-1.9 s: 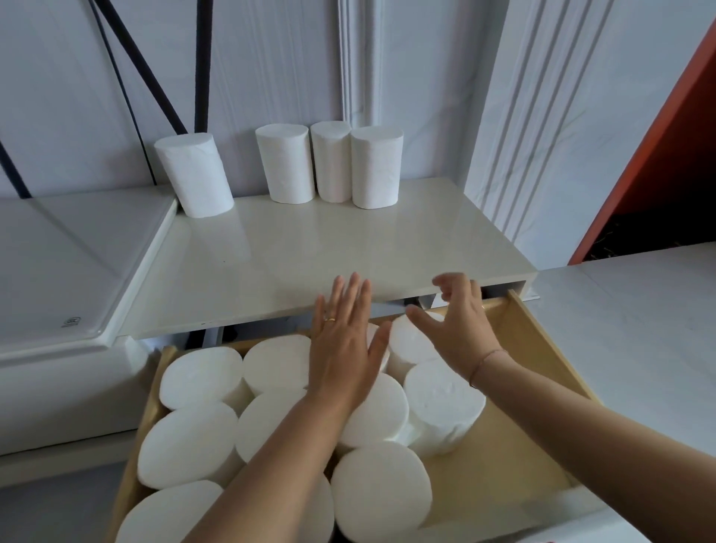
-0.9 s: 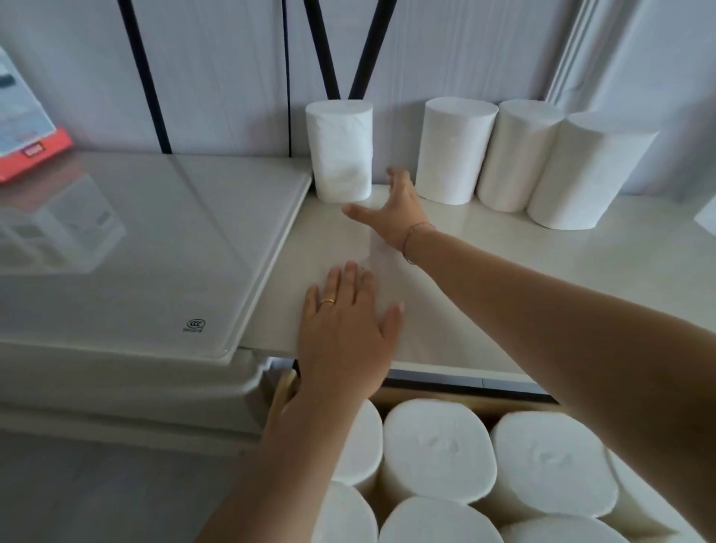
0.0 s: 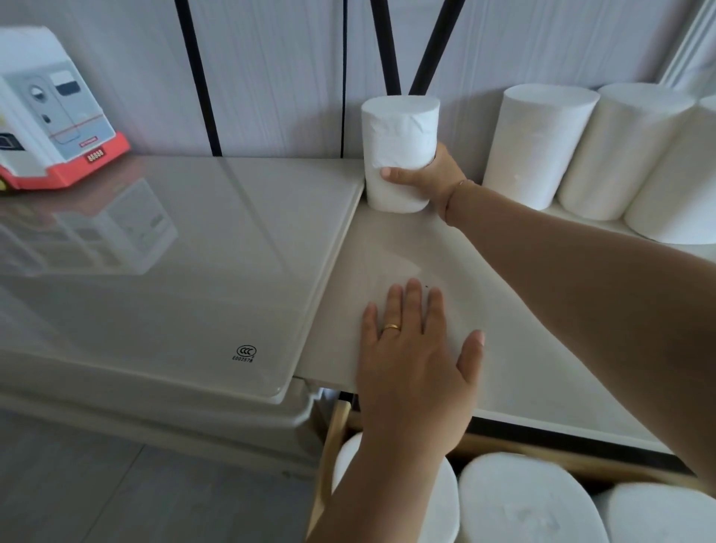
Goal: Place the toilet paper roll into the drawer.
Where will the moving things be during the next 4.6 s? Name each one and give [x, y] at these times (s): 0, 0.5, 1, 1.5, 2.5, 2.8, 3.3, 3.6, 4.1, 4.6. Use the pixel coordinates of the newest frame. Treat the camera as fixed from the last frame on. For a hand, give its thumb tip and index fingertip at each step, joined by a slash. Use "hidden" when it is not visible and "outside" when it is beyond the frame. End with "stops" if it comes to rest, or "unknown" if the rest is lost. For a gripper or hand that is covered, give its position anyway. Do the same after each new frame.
white toilet paper roll: [399, 153] [424, 178] [541, 254] outside outside outside outside outside outside outside
left hand: [475, 329]/[434, 281] [475, 331]/[434, 280] [460, 329]/[431, 285] [524, 405]/[475, 339] outside outside outside outside outside outside
right hand: [379, 173]/[400, 145] [402, 207]/[425, 163] [515, 305]/[526, 227] outside outside outside outside outside outside outside

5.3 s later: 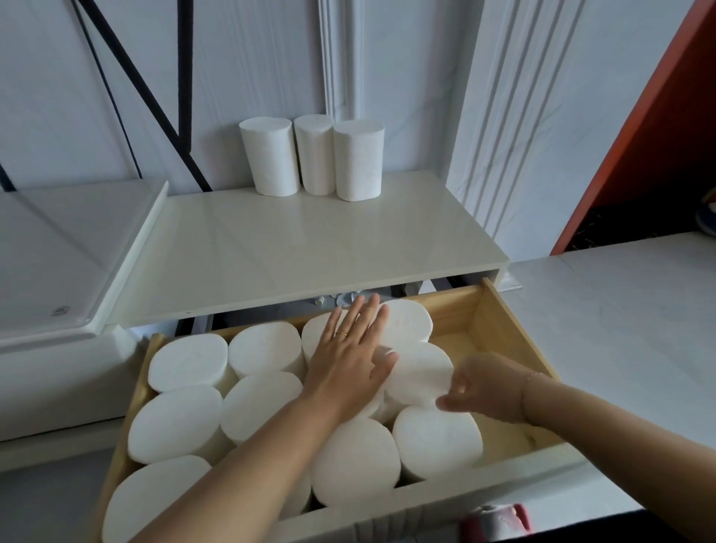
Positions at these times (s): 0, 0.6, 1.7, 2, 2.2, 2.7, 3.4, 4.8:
white toilet paper roll: [359, 160] [359, 160] [387, 191] [424, 222] [455, 240] [462, 309] [457, 323] [463, 325]
left hand: [393, 346]/[382, 299] [350, 261]/[335, 235] [350, 260]/[336, 236] [349, 267]/[335, 242] [368, 287]/[348, 253] [421, 338]/[408, 297] [422, 337]/[409, 296] [438, 335]/[437, 303]
right hand: [433, 397]/[448, 402] [350, 198]/[393, 173] [368, 208]/[404, 180] [400, 244]/[439, 206] [429, 263]/[470, 219] [439, 338]/[481, 284] [445, 331]/[456, 302] [454, 315]/[475, 322]

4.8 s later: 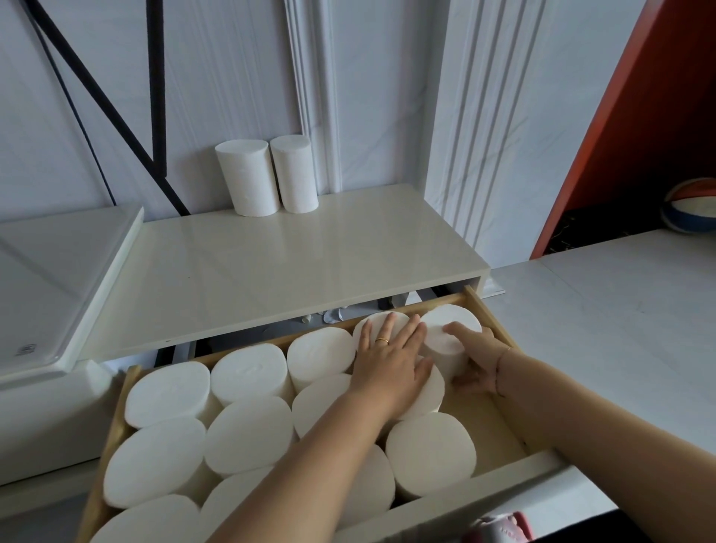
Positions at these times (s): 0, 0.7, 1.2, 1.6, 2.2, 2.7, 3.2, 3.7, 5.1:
white toilet paper roll: [450, 335] [445, 329] [436, 326] stops
white toilet paper roll: [295, 174] [295, 174] [295, 174] [295, 174] [294, 171] [300, 194] [347, 247] [399, 301] [486, 349]
left hand: [425, 347]/[422, 314] [429, 350]/[417, 309] [304, 299]/[274, 266] [279, 290]/[255, 271] [277, 291]/[258, 277] [277, 290]/[255, 270] [283, 290]/[260, 272] [386, 320]/[375, 279] [491, 328]/[451, 302]
right hand: [440, 326]/[462, 331] [442, 321]/[468, 331] [338, 260]/[365, 228] [290, 209]/[327, 187] [279, 186]/[306, 173] [297, 214]/[318, 201] [348, 283]/[361, 245] [410, 341]/[411, 290] [496, 304]/[475, 309]

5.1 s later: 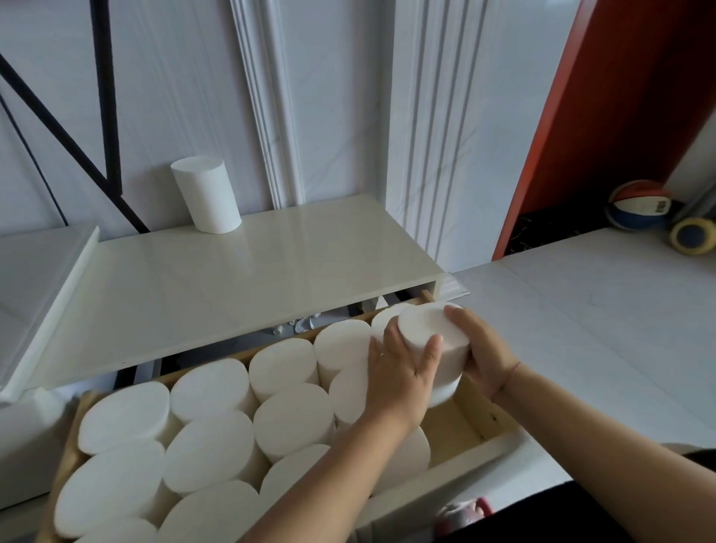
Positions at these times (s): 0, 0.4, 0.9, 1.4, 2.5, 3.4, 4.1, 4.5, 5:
white toilet paper roll: [433, 349] [427, 366] [427, 379] [427, 377] stops
white toilet paper roll: [207, 195] [207, 195] [207, 195] [207, 195] [207, 195] [205, 195] [266, 247] [336, 278] [427, 327]
left hand: [436, 330]/[403, 307] [440, 375]/[403, 327] [433, 391]/[403, 329] [423, 375]/[402, 325] [223, 309]/[195, 292] [226, 313]/[204, 303] [224, 312]/[200, 297] [302, 316]/[276, 284] [369, 364]/[358, 325]
right hand: [445, 306]/[426, 313] [427, 333]/[418, 324] [428, 361]/[420, 337] [425, 356]/[424, 344] [232, 245]/[258, 222] [190, 205]/[223, 188] [258, 273]/[274, 234] [330, 311]/[333, 268] [431, 366]/[410, 312]

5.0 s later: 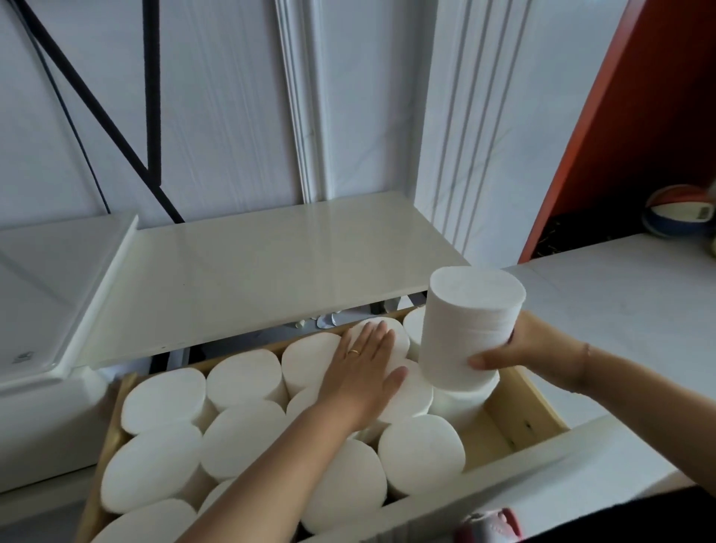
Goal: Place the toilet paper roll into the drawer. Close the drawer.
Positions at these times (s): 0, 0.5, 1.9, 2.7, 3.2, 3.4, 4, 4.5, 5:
white toilet paper roll: [469, 327] [514, 381] [509, 421] [494, 425] [495, 424] [495, 424] [495, 424] hidden hidden
wooden drawer with white front: [324, 416] [324, 416] [324, 416] [324, 416] [333, 428] [329, 418] [324, 377] [323, 354] [322, 353]
left hand: [400, 362]/[389, 322] [458, 363]/[470, 330] [491, 411]/[484, 371] [424, 443]/[412, 387] [309, 530]/[279, 465] [297, 501]/[268, 437] [277, 378]/[254, 342] [269, 324]/[248, 299] [264, 310]/[249, 292]
right hand: [472, 366]/[448, 312] [527, 425]/[488, 366] [501, 405]/[488, 385] [482, 400]/[474, 363] [389, 464]/[401, 429] [380, 450]/[392, 400] [351, 352]/[370, 310] [338, 303]/[352, 273] [336, 291]/[350, 266]

